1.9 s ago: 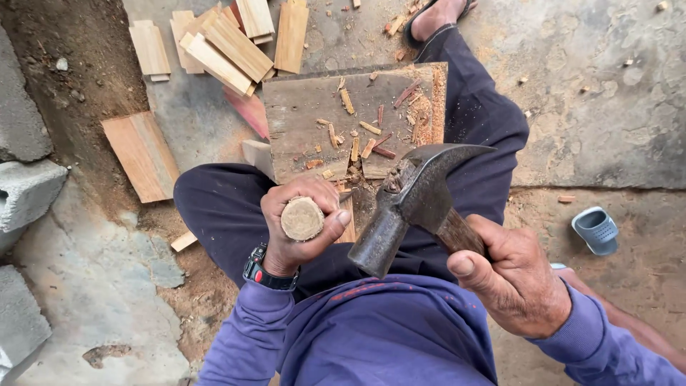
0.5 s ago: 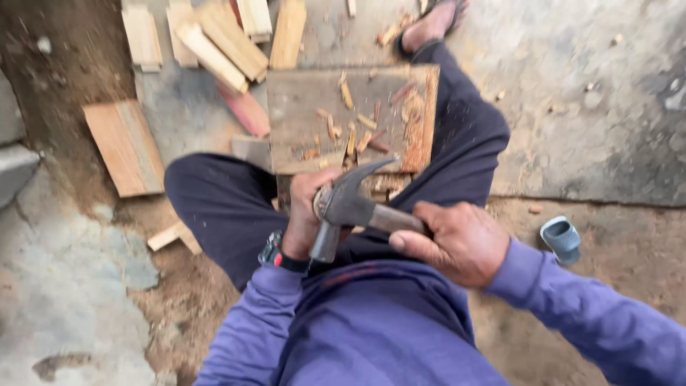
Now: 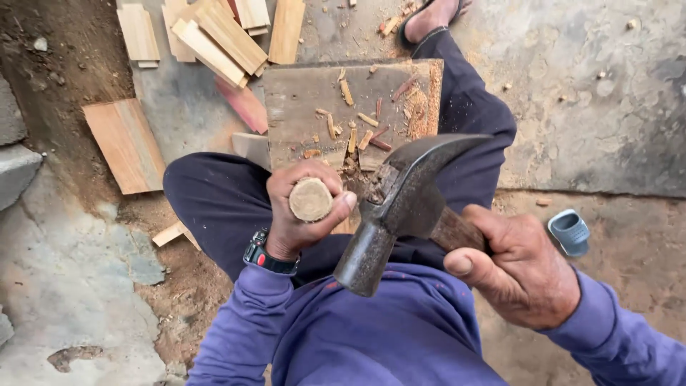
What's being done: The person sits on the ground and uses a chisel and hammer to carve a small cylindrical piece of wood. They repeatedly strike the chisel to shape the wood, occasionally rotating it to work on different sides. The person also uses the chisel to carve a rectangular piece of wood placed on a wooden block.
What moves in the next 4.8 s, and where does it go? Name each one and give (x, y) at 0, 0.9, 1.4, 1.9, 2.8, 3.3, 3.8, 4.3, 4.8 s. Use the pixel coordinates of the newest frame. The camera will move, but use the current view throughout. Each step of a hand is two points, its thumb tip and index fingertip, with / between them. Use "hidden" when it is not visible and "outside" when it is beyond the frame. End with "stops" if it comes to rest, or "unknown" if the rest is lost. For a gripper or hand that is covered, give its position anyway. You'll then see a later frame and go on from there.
claw hammer with dark wooden handle: (427, 214) (370, 228) (363, 241) (441, 169) (528, 165) (524, 158) (530, 161) (514, 146) (480, 137)
wide chisel with round wooden handle: (311, 199) (320, 199) (308, 174) (294, 144) (504, 217) (498, 210) (496, 212) (484, 205) (453, 204)
reddish rectangular wood piece with notched ends: (345, 223) (345, 223) (345, 223) (345, 223) (320, 198) (326, 191) (323, 180) (329, 195) (327, 202)
left hand: (350, 196)/(333, 192) (355, 191)/(355, 187) (353, 191)/(350, 191) (361, 165)/(344, 158) (349, 204)/(296, 174) (337, 202)/(312, 170) (324, 180)/(305, 173) (334, 180)/(315, 161) (306, 154)/(312, 168)
right hand: (450, 261)/(472, 258) (404, 253)/(435, 246) (400, 260)/(433, 245) (445, 199)/(429, 212) (511, 182)/(497, 181) (502, 170)/(486, 160) (501, 172)/(492, 167) (484, 169)/(467, 161) (451, 170)/(442, 165)

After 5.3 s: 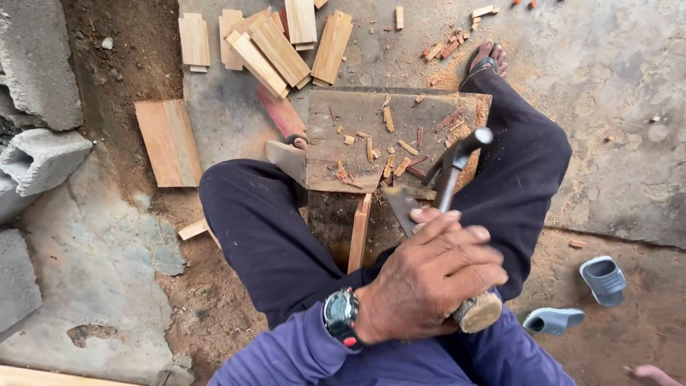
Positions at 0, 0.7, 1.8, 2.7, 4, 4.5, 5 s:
claw hammer with dark wooden handle: (449, 184) (537, 224) (537, 223) (529, 227) (387, 287) (482, 234) (469, 245)
wide chisel with round wooden handle: (442, 263) (339, 244) (334, 239) (351, 237) (316, 258) (311, 227) (334, 228)
left hand: (470, 318)/(493, 283) (398, 254)/(370, 239) (389, 249)/(364, 234) (404, 248)/(380, 230) (374, 243)/(372, 241) (369, 232)/(352, 230) (387, 229)/(368, 225)
right hand: (440, 210)/(433, 216) (501, 241)/(511, 253) (504, 239)/(513, 248) (517, 243)/(510, 252) (434, 339)/(468, 314) (479, 320)/(516, 296) (467, 288)/(493, 281)

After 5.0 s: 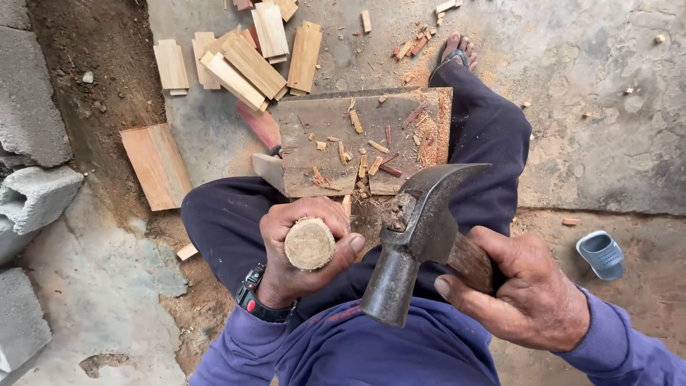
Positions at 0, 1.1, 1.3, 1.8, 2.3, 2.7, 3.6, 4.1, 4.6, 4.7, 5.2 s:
claw hammer with dark wooden handle: (445, 244) (354, 275) (347, 302) (344, 310) (394, 270) (386, 275) (355, 275) (349, 327) (362, 247) (412, 223) (543, 202)
wide chisel with round wooden handle: (309, 243) (291, 267) (324, 257) (325, 271) (283, 251) (304, 261) (297, 264) (291, 246) (286, 229) (235, 202) (496, 284)
left hand: (361, 239)/(342, 237) (344, 253)/(342, 255) (351, 249)/(341, 250) (354, 257)/(346, 254) (322, 259)/(320, 235) (350, 272)/(337, 239) (351, 253)/(340, 254) (357, 250)/(343, 255) (313, 208)/(307, 196) (287, 177)/(267, 173) (542, 379)/(558, 381)
right hand: (447, 287)/(471, 277) (396, 319)/(440, 282) (402, 334)/(443, 291) (402, 330)/(445, 290) (435, 326)/(482, 292) (430, 317)/(470, 290) (397, 320)/(440, 284) (399, 345)/(440, 305) (397, 288)/(431, 269) (414, 277)/(435, 265) (513, 228)/(504, 227)

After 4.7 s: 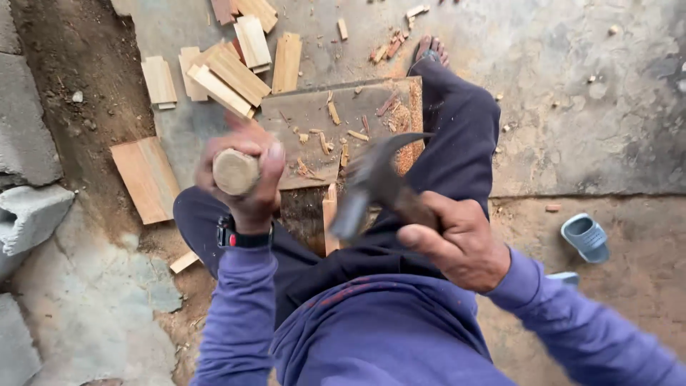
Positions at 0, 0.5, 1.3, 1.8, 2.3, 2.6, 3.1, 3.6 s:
claw hammer with dark wooden handle: (397, 195) (511, 174) (521, 179) (515, 186) (476, 177) (427, 188) (414, 193) (427, 183)
wide chisel with round wooden handle: (236, 172) (475, 247) (500, 235) (498, 236) (471, 241) (450, 235) (395, 228) (379, 217)
reddish rectangular wood piece with notched ends: (330, 219) (330, 219) (339, 234) (330, 234) (337, 227) (328, 228) stops
left hand: (283, 150)/(265, 146) (519, 321)/(531, 316) (371, 229)/(312, 194) (339, 242)/(318, 215) (343, 209)/(332, 198) (398, 270)/(365, 212) (446, 244)/(441, 224) (428, 216)/(419, 212)
right hand: (400, 241)/(419, 235) (487, 199)/(480, 201) (498, 199)/(496, 205) (499, 203)/(494, 206) (462, 207)/(463, 203) (425, 207)/(428, 216) (405, 210)/(421, 232) (445, 196)/(439, 219)

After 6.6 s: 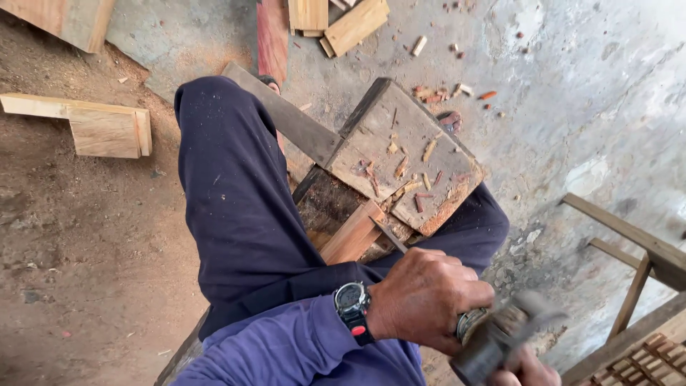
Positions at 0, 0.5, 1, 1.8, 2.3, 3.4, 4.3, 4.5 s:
claw hammer with dark wooden handle: hidden hidden (481, 349) (496, 308) (494, 299) (482, 285) (426, 254) (433, 240)
wide chisel with round wooden handle: (429, 281) (441, 277) (436, 283) (461, 340) (459, 327) (449, 317) (407, 309) (443, 315)
reddish rectangular wood piece with notched ends: (353, 234) (353, 234) (353, 234) (353, 234) (288, 207) (319, 223) (468, 319) (468, 319)
left hand: (472, 342)/(474, 305) (491, 337)/(489, 314) (476, 343)/(478, 312) (411, 346)/(437, 349) (278, 228)/(298, 213) (321, 246)/(297, 205) (440, 351)/(471, 296) (440, 367)/(487, 350)

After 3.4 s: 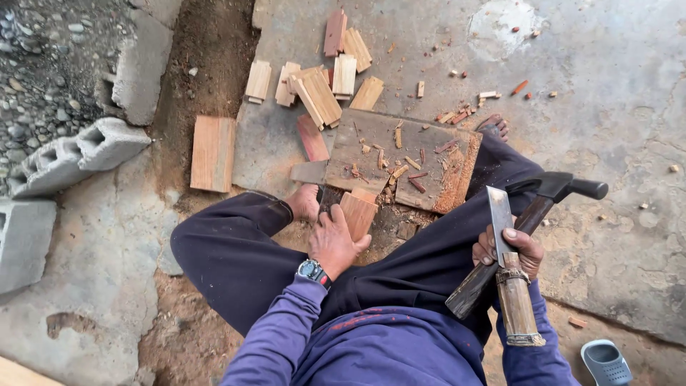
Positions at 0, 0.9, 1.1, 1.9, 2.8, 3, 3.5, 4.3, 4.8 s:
claw hammer with dark wooden handle: (527, 222) (454, 214) (438, 191) (510, 250) (507, 251) stops
wide chisel with round wooden handle: (510, 270) (452, 268) (426, 221) (374, 168) (375, 170) (375, 170) (371, 171) stops
reddish rectangular wood piece with notched ends: (355, 217) (371, 169) stops
left hand: (368, 239)/(336, 208) (420, 242)/(418, 185) (444, 270)/(469, 232) (406, 186)/(391, 173) (406, 186)/(391, 174) (405, 186)/(391, 174) (402, 186)/(388, 174) stops
right hand: (511, 231)/(499, 219) (437, 232)/(431, 239) (462, 230)/(438, 221) (482, 258)/(491, 268) stops

